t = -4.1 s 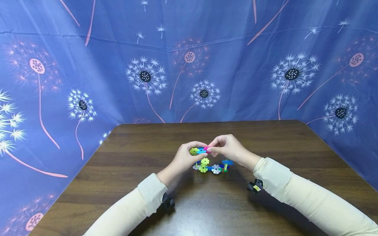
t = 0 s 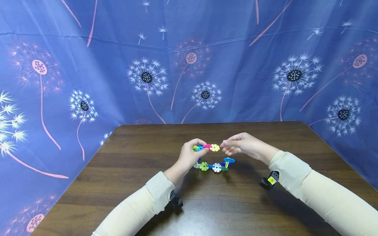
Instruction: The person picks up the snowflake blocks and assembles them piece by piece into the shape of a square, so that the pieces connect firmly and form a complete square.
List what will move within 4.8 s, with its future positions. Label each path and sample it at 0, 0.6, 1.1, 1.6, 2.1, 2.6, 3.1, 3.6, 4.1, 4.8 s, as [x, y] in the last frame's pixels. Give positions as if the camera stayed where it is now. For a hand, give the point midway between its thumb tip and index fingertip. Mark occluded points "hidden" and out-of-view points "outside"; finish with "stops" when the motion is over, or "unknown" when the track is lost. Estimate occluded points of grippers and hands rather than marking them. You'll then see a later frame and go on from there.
left hand: [212, 149] [212, 149] [214, 149] [216, 149] [217, 150] [216, 150] [216, 150] [217, 150] [218, 150] [206, 156]
right hand: [227, 146] [231, 163] [232, 152] [230, 150] [230, 151] [229, 151] [229, 151] [229, 151] [228, 155] [228, 157]

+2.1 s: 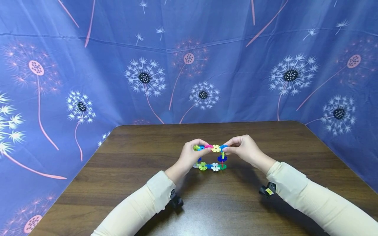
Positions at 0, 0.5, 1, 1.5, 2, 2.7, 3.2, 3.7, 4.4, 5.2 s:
yellow snowflake block: [216, 148] [216, 149] [216, 149] [216, 149] [218, 150] [217, 147] [216, 142] stops
left hand: [214, 149] [214, 150] [214, 150] [215, 150] [215, 149] [204, 156] [201, 154] [203, 149] stops

